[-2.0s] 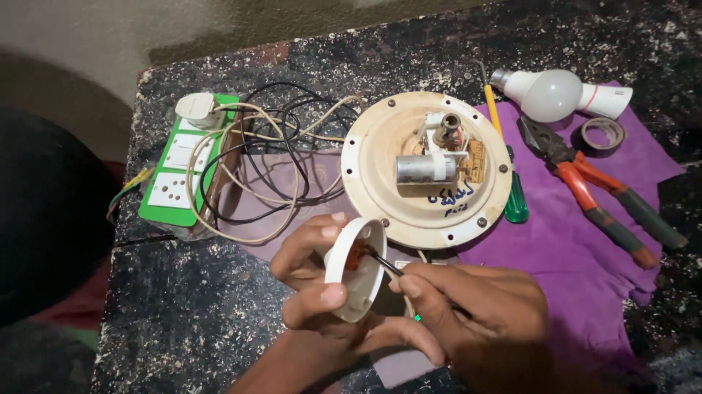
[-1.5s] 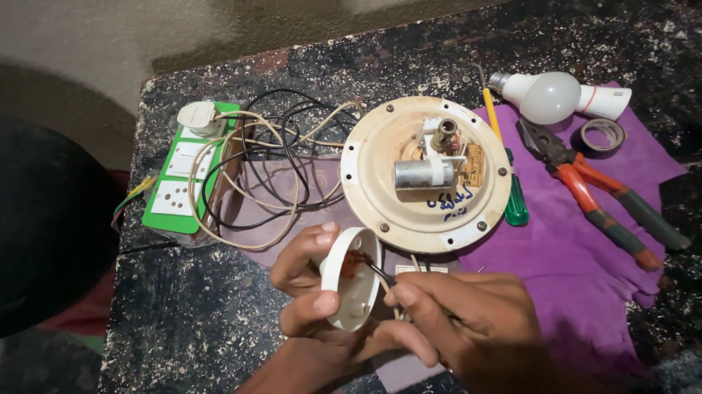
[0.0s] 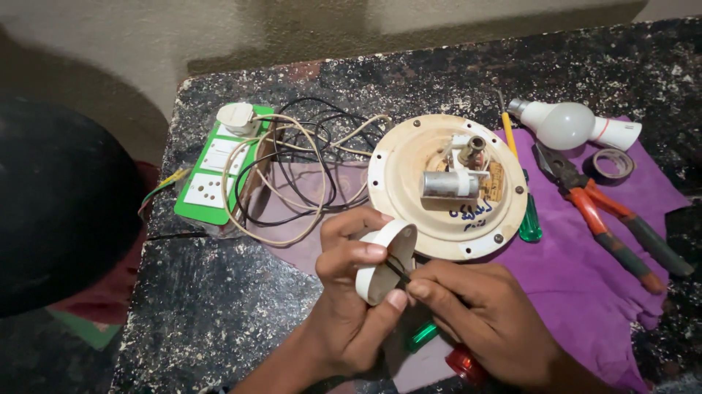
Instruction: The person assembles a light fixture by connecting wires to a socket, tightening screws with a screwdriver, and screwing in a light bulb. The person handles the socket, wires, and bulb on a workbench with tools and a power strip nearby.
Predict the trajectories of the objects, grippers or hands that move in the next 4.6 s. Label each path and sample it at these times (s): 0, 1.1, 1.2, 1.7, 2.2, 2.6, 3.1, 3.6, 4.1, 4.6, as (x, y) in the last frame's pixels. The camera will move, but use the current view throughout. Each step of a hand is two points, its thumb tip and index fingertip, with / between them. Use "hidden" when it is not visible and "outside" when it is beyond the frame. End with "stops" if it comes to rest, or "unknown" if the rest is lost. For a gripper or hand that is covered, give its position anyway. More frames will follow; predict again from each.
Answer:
white bulb socket with orange core: (386, 262) (381, 246) (381, 247) (355, 223) (353, 227) (371, 235) (374, 238) (378, 244) (379, 243) (384, 243)
green-handled screwdriver: (426, 332) (426, 332) (426, 332) (426, 332) (425, 358) (458, 228) (447, 238) (434, 247) (429, 266) (426, 266)
short black wire: (401, 274) (388, 265) (387, 264) (415, 316) (397, 327) (407, 333) (406, 333) (405, 337) (404, 335) (405, 331)
left hand: (395, 288)/(369, 251) (386, 272)/(362, 217) (390, 270)/(365, 218) (363, 249)/(335, 191) (356, 249)/(337, 192) (372, 256)/(356, 199) (374, 259)/(358, 205) (380, 268)/(368, 214) (376, 269)/(367, 213) (373, 266)/(375, 211)
right hand: (423, 290)/(413, 302) (406, 300)/(399, 292) (403, 301)/(396, 291) (519, 215)/(502, 214) (454, 364)/(433, 333) (491, 223)/(491, 204) (475, 230)/(478, 214) (463, 244)/(500, 193) (506, 290)/(492, 235) (461, 302)/(457, 243)

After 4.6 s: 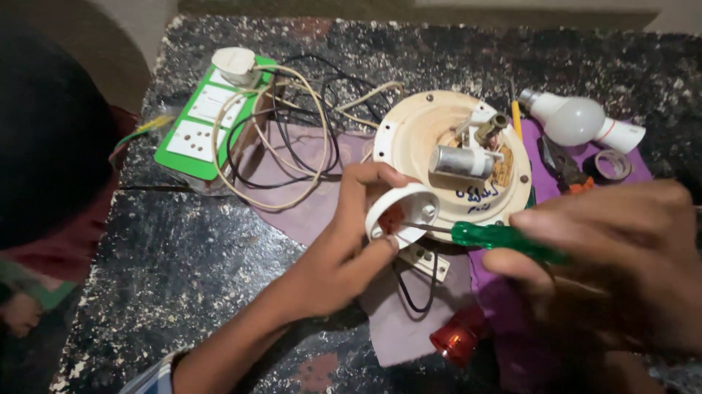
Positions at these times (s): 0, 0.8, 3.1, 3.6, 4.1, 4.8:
white bulb socket with orange core: (401, 216) (386, 226) (389, 238) (389, 235) (395, 235) (395, 233)
green-handled screwdriver: (478, 235) (384, 196) hidden hidden (450, 181) (456, 194)
short black wire: (415, 306) (394, 326) (391, 306) (387, 286) (396, 308) (396, 308)
left hand: (386, 238)/(395, 181) (371, 236)/(382, 166) (377, 299)/(382, 167) (387, 314)/(370, 166) (396, 295)/(375, 175) (394, 289)/(378, 168)
right hand: (492, 279)/(499, 218) (418, 147)/(403, 123) unknown

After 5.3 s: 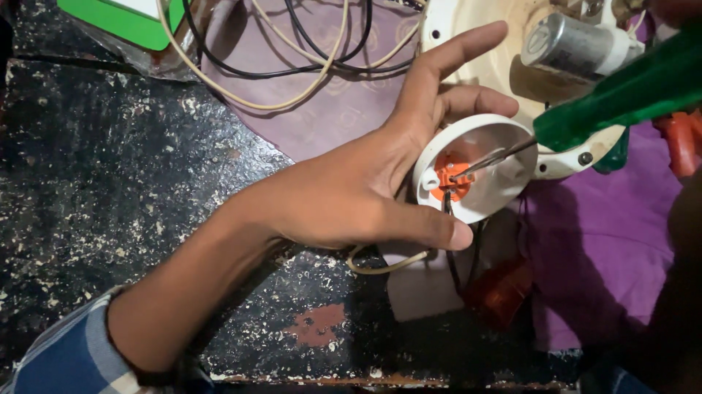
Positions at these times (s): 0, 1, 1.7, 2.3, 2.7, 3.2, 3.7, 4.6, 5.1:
white bulb socket with orange core: (475, 169) (493, 209) (444, 203) (452, 196) (450, 187) (447, 187) stops
green-handled screwdriver: (580, 107) (559, 102) (590, 170) (543, 152) (548, 138) (532, 134) (534, 149) (532, 143) (529, 168)
short black wire: (458, 285) (454, 297) (413, 292) (444, 275) (455, 269) stops
left hand: (456, 247)/(465, 51) (476, 127)/(500, 99) (427, 163)/(438, 177) (403, 82)/(410, 195) (407, 79)/(414, 197) (409, 84)/(391, 199) stops

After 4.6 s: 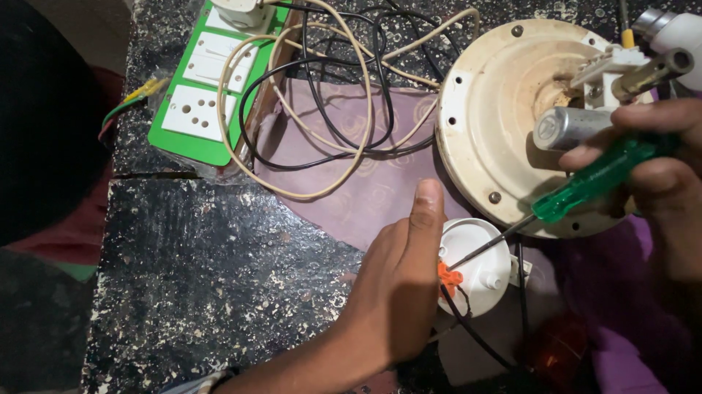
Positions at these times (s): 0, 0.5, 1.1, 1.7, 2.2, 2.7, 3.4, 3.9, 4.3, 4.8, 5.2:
green-handled screwdriver: (558, 204) (568, 217) (555, 203) (542, 206) (536, 197) (538, 203) (533, 196) (522, 216) (518, 208) (535, 250) (535, 236)
left hand: (419, 186)/(418, 274) (419, 182)/(422, 276) (420, 184)/(427, 279) (417, 185)/(438, 280) (418, 185)/(435, 272) (419, 188)/(438, 265) (423, 184)/(432, 267) (427, 190)/(426, 270) (425, 189)/(427, 270) (425, 206)/(425, 261) (436, 232)/(437, 221)
right hand: (650, 161)/(624, 124) (660, 165)/(636, 132) (634, 158)/(605, 131) (615, 160)/(614, 113) (648, 159)/(608, 126) (632, 159)/(608, 142) (605, 106)/(576, 74) (574, 162)/(560, 144) (597, 182)/(577, 154) (586, 225)/(570, 196) (580, 218)/(590, 185)

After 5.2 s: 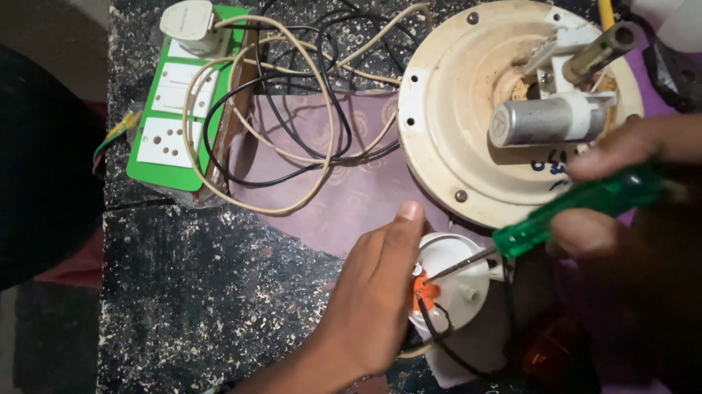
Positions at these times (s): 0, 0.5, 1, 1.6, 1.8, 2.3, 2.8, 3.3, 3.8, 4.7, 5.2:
white bulb socket with orange core: (449, 282) (448, 302) (448, 294) (443, 293) (445, 297) (450, 295) (455, 300) (466, 319) (474, 317) (462, 324) (465, 372)
green-handled screwdriver: (521, 236) (555, 278) (541, 285) (552, 300) (554, 303) (541, 297) (508, 274) (508, 304) (515, 327) (470, 343) (609, 387)
short black wire: (465, 366) (464, 380) (460, 370) (455, 371) (456, 372) (465, 381) (457, 375) (462, 391) outside outside outside
left hand: (415, 239)/(419, 225) (434, 251)/(442, 274) (434, 253)/(434, 262) (426, 242)/(432, 265) (420, 248)/(426, 274) (429, 271)/(432, 244) (431, 281)/(437, 247) (450, 302)/(444, 280) (449, 298)/(445, 281) (446, 302)/(449, 271) (437, 335)/(449, 323)
right hand: (568, 213)/(579, 174) (621, 250)/(633, 217) (596, 267)/(598, 234) (590, 275)/(584, 239) (583, 278)/(571, 243) (546, 256)/(520, 224) (535, 269)/(509, 245) (536, 334)/(562, 323) outside/(557, 321) outside/(526, 337) (528, 379)/(574, 390)

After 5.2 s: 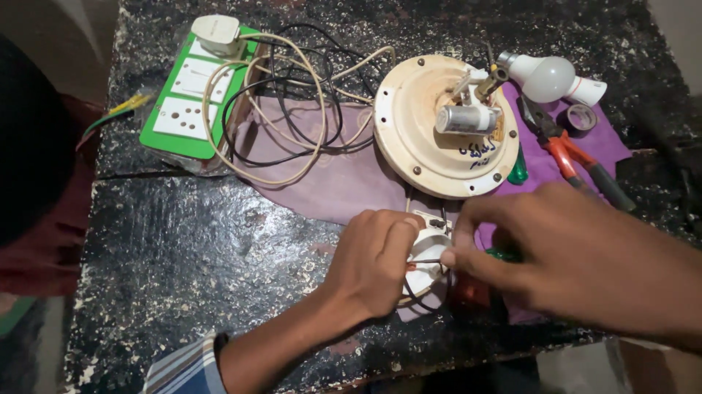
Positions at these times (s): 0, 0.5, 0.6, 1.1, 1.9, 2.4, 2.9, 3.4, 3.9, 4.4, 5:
white bulb socket with orange core: (426, 260) (423, 274) (424, 274) (426, 269) (424, 247) (408, 230) (398, 230) (382, 230) (381, 233) (385, 235) (389, 229)
green-handled screwdriver: (498, 255) (517, 294) (512, 296) (514, 290) (510, 258) (486, 277) (490, 279) (478, 227) (467, 264) (453, 251) (415, 239)
short black wire: (428, 310) (413, 313) (414, 313) (416, 309) (433, 295) (418, 286) (407, 291) (393, 320) (382, 317) (381, 319) (404, 307)
left hand: (413, 229)/(412, 241) (415, 242)/(408, 253) (411, 242)/(410, 254) (414, 234)/(414, 249) (401, 231)/(401, 215) (383, 226)/(384, 199) (378, 220)/(378, 203) (358, 206)/(372, 222) (350, 204)/(387, 218) (353, 207)/(379, 228) (361, 202)/(368, 229)
right hand: (460, 259)/(482, 269) (518, 306)/(508, 285) (512, 308)/(505, 288) (505, 307)/(506, 285) (486, 268)/(497, 249) (441, 309)/(465, 290) (451, 312)/(491, 295) (472, 251)/(474, 235) (471, 290)/(454, 244) (469, 266)/(445, 228) (463, 274)/(435, 219)

